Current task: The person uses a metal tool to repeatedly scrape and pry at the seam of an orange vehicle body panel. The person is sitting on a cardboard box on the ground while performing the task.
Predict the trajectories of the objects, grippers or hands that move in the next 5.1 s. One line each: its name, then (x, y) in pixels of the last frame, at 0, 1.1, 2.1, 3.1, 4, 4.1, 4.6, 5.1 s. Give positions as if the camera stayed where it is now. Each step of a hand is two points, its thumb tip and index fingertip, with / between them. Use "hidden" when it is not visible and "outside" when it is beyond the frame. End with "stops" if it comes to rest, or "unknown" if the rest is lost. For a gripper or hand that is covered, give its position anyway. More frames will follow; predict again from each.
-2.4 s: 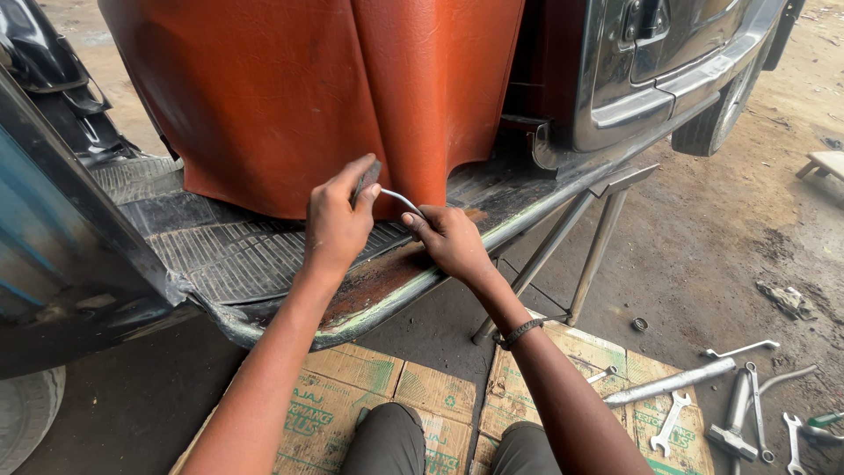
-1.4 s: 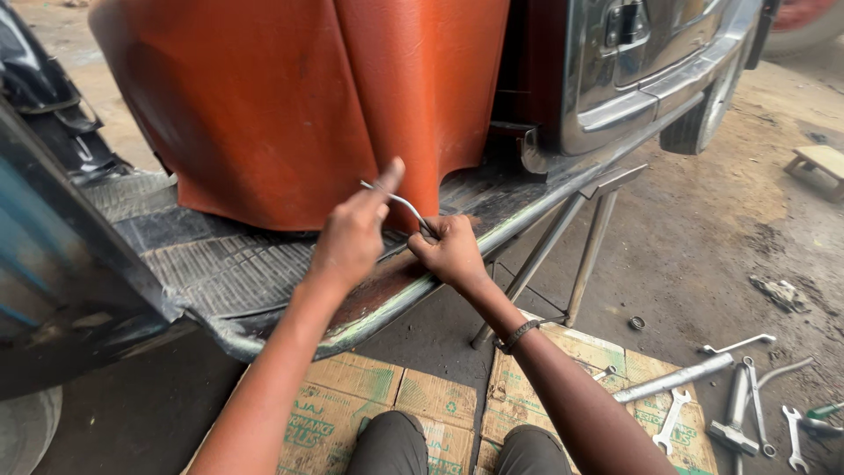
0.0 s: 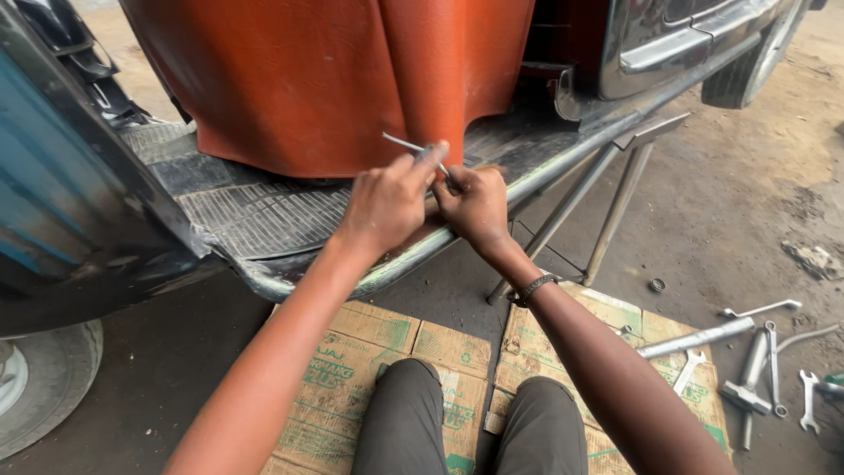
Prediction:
bent metal tool with dark handle: (439, 166) (433, 165) (407, 155) (439, 144) (431, 148) (427, 148) (414, 152) (409, 138)
small dark abrasive piece: (425, 158) (387, 134) hidden hidden (378, 131) (370, 128) (368, 127) (399, 123)
left hand: (427, 171)/(441, 146) (389, 152)/(398, 125) (414, 171)/(423, 145) (387, 159)/(395, 123) (373, 146)/(369, 128) (370, 142)/(362, 117) (367, 142)/(365, 106) (395, 138)/(402, 111)
right hand: (436, 175)/(451, 191) (434, 180)/(451, 195) (439, 160)/(450, 161) (437, 169)/(451, 180) (433, 154)/(451, 167) (435, 156)/(439, 171) (417, 157)/(410, 194) (434, 130)/(436, 162)

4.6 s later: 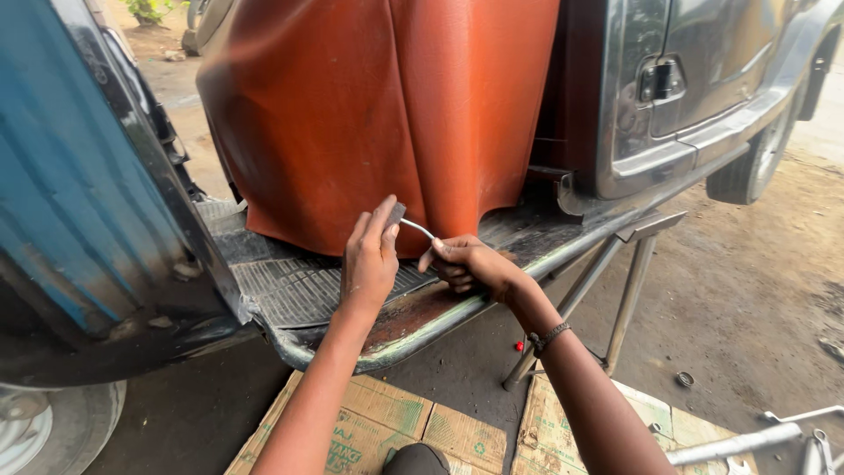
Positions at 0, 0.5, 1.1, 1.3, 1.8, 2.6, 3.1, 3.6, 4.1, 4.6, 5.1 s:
small dark abrasive piece: (394, 215) (420, 214) hidden hidden hidden (416, 223) (407, 220) (423, 217) (424, 223) (396, 212) (417, 209)
left hand: (393, 227)/(392, 199) (416, 225)/(423, 204) (419, 234)/(436, 217) (424, 239)/(435, 219) (418, 245)/(433, 223) (421, 233)/(424, 202) (404, 231)/(408, 201) (421, 231)/(429, 214) (421, 232)/(432, 218) (392, 221)/(402, 211) (413, 224)/(423, 206)
right hand: (434, 240)/(426, 272) (449, 219)/(450, 245) (449, 222)/(464, 250) (452, 222)/(465, 250) (446, 227)/(464, 252) (442, 236)/(462, 255) (430, 236)/(435, 256) (440, 233)/(441, 253) (444, 236)/(443, 255) (446, 236)/(448, 255) (453, 232)/(456, 247)

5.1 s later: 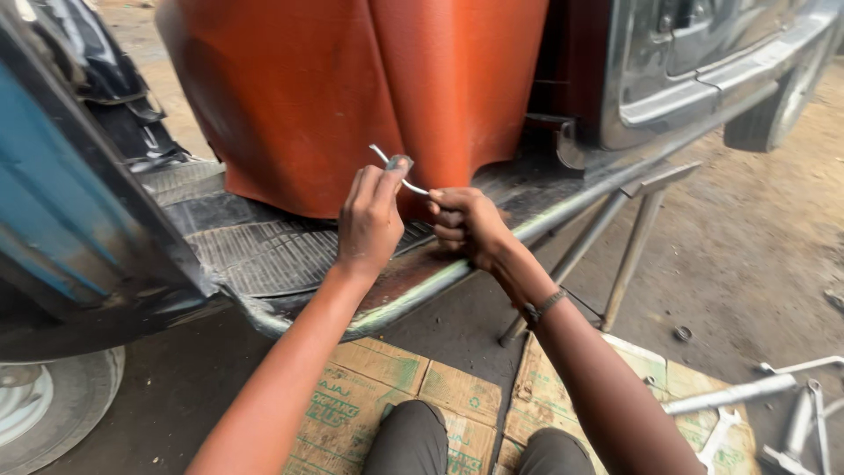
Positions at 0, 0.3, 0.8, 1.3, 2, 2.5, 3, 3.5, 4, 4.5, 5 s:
small dark abrasive piece: (398, 166) (414, 174) (420, 183) (394, 165) (397, 171) (405, 175) (421, 189) (409, 177) (419, 181) stops
left hand: (394, 183)/(404, 162) (398, 195)/(417, 173) (408, 195)/(425, 184) (391, 179)/(399, 165) (394, 185)/(405, 170) (399, 189)/(410, 177) (405, 204)/(428, 189) (398, 196)/(417, 182) (409, 197)/(422, 177) (404, 204)/(424, 187) (404, 200)/(418, 191)
right hand: (440, 191)/(444, 208) (438, 191)/(439, 208) (434, 189)/(434, 207) (425, 200)/(420, 222) (424, 203)/(423, 226) (431, 195)/(428, 222) (437, 194)/(438, 221) (434, 198)/(436, 223) (423, 208)/(425, 225) (426, 200)/(424, 204) (427, 203)/(429, 203)

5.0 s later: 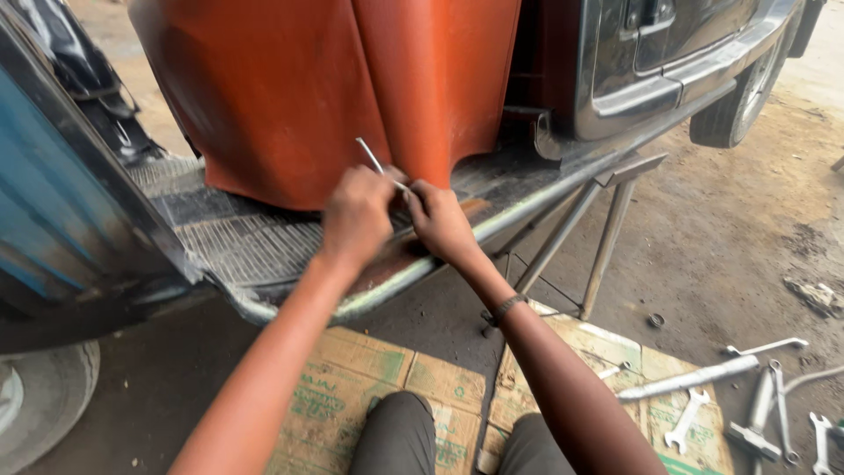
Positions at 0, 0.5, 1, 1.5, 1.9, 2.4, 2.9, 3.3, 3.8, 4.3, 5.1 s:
small dark abrasive piece: (393, 175) (394, 180) (391, 185) (375, 184) (384, 179) (356, 165) (379, 174) (399, 181) (375, 186) (379, 175) (368, 179)
left hand: (381, 191)/(395, 182) (388, 193)/(399, 184) (387, 192)/(392, 180) (373, 191)/(378, 177) (382, 186)/(385, 170) (358, 171)/(362, 156) (373, 182)/(378, 164) (397, 185)/(404, 172) (389, 185)/(398, 172) (381, 178)/(384, 162) (381, 174)/(376, 184)
right hand: (405, 195)/(407, 194) (406, 196)/(409, 199) (411, 199)/(420, 205) (408, 185)/(412, 188) (401, 193)/(403, 195) (403, 188)/(406, 191) (404, 191)/(413, 193) (410, 197)/(412, 196) (415, 194)/(418, 196) (412, 198)/(417, 199) (409, 192)/(418, 189)

